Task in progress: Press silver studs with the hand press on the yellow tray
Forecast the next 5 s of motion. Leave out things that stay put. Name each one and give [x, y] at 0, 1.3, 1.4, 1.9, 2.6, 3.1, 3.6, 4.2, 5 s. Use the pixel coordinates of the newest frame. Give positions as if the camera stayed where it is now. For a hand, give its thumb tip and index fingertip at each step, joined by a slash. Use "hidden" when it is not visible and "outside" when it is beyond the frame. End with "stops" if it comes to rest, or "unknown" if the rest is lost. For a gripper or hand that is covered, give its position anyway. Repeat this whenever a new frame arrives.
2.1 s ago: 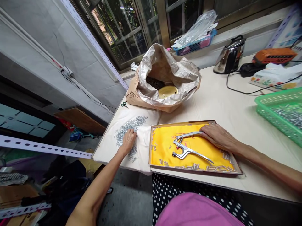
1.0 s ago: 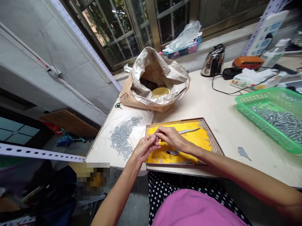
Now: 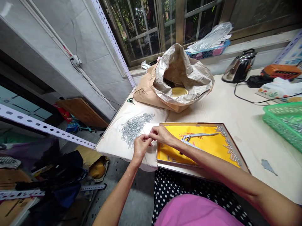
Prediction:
small silver stud: [150, 137] [183, 146] [185, 147] [185, 150] [186, 152] [185, 151] hidden hidden hidden
left hand: [154, 137]/[152, 138] [186, 146]/[181, 147] [187, 146]/[182, 148] [188, 148]/[184, 150] [190, 152]/[184, 155] [185, 150]/[182, 154] [200, 147]/[199, 137] [203, 147]/[203, 147] [149, 131]/[147, 134]
right hand: [150, 135]/[151, 137] [205, 148]/[204, 152] [206, 147]/[204, 151] [204, 146]/[202, 149] [203, 151]/[196, 131] [205, 151]/[200, 135] [203, 147]/[203, 138] [205, 141]/[205, 134] [210, 137]/[213, 140]

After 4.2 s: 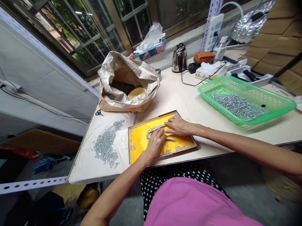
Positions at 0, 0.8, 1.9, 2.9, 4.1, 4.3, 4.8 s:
silver hand press pliers: [159, 133] [160, 140] [159, 140] [159, 143] stops
left hand: [165, 139]/[166, 138] [120, 140]/[120, 144] [150, 145]/[149, 148] [150, 149]/[150, 151] stops
right hand: [166, 132]/[166, 126] [168, 127]/[172, 128] [166, 124]/[170, 126] [167, 148]/[163, 132] [165, 132]/[164, 129] [165, 147]/[161, 128] [167, 148]/[161, 133]

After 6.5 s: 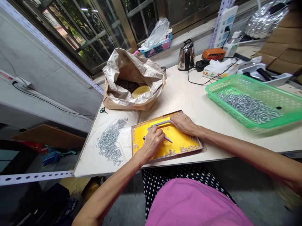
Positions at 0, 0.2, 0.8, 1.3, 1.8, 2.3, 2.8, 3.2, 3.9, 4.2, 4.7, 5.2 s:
silver hand press pliers: [159, 131] [160, 128] [169, 135] [169, 138] [167, 137] [167, 136] [167, 136] [166, 137] [165, 141] [165, 142] [163, 140] [164, 136]
small silver stud: hidden hidden hidden hidden [149, 136] [158, 142] [150, 139] [156, 143] [157, 149] [156, 149] hidden hidden
left hand: [166, 138]/[165, 139] [156, 136]/[156, 131] [117, 136]/[119, 137] [119, 136]/[119, 137] [149, 137]/[148, 137] [159, 145]/[158, 145] [149, 140]/[149, 141] [156, 143]/[155, 145] [159, 148]/[157, 151] [159, 148]/[156, 151] [160, 145]/[158, 139] [164, 136]/[163, 133]
right hand: [169, 122]/[172, 123] [171, 118]/[175, 120] [181, 126]/[185, 127] [180, 126]/[184, 128] [174, 124]/[179, 125] [171, 122]/[176, 122] [171, 121]/[176, 122] [170, 122]/[173, 122] [171, 148]/[168, 127] [172, 148]/[168, 129] [171, 145]/[167, 133] [170, 133]/[167, 134]

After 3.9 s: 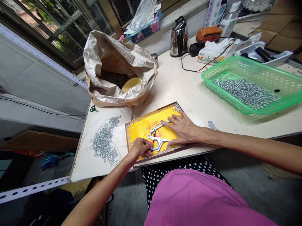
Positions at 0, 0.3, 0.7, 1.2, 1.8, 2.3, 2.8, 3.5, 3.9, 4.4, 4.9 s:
silver hand press pliers: [160, 137] [161, 138] [159, 136] [160, 131] [162, 126] [161, 119] [160, 126] [159, 136] [161, 135] stops
small silver stud: hidden hidden hidden hidden hidden hidden hidden hidden [121, 128] [149, 140] [150, 142]
left hand: [155, 145]/[153, 148] [155, 145]/[153, 148] [156, 142]/[154, 136] [159, 132]/[158, 128] [165, 133]/[165, 134] [153, 136]/[150, 136] [112, 137]/[114, 137] [112, 133]/[113, 134] [121, 129]/[122, 130] [150, 139]/[148, 140] [152, 140]/[149, 143]
right hand: [167, 144]/[163, 122] [169, 143]/[163, 124] [167, 140]/[163, 128] [165, 128]/[163, 129] [167, 115]/[169, 116] [174, 106]/[178, 109] unknown

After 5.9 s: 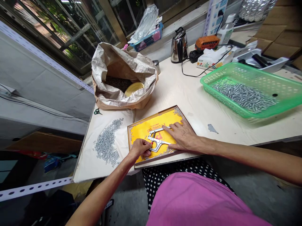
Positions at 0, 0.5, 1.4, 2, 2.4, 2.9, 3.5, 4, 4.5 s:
silver hand press pliers: [160, 138] [160, 135] [159, 131] [164, 131] [162, 135] [161, 136] stops
left hand: [154, 145]/[151, 148] [162, 139]/[162, 127] [164, 137]/[164, 139] [148, 137]/[147, 136] [116, 138]/[117, 137] [114, 138]/[116, 139] [148, 141]/[150, 142] [150, 142]/[151, 144] [150, 143]/[151, 147]
right hand: [168, 145]/[164, 127] [164, 138]/[158, 125] [166, 120]/[167, 121] [174, 117]/[177, 119] [171, 121]/[174, 121] [168, 122]/[172, 122] [167, 118]/[170, 119] [168, 118]/[170, 119] [165, 124]/[164, 120]

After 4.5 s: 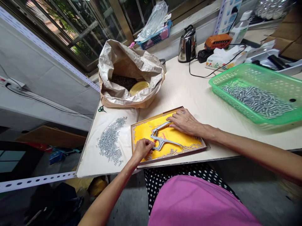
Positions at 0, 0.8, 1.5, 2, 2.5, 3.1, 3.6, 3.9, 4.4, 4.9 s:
silver hand press pliers: [164, 137] [163, 139] [163, 135] [161, 134] [157, 135] [156, 138] stops
left hand: [153, 143]/[154, 147] [153, 145]/[153, 149] [164, 139]/[161, 129] [161, 135]/[158, 132] [163, 143]/[163, 141] [117, 135]/[120, 138] [146, 143]/[147, 144] [146, 143]/[147, 145] [147, 145]/[146, 150] [148, 145]/[147, 149]
right hand: [170, 125]/[169, 121] [171, 144]/[167, 128] [167, 136]/[163, 124] [165, 131]/[165, 130] [165, 123]/[166, 124] [165, 124]/[165, 125] [164, 121]/[165, 122] [165, 121]/[165, 123] [165, 124]/[165, 125] [166, 146]/[160, 125]

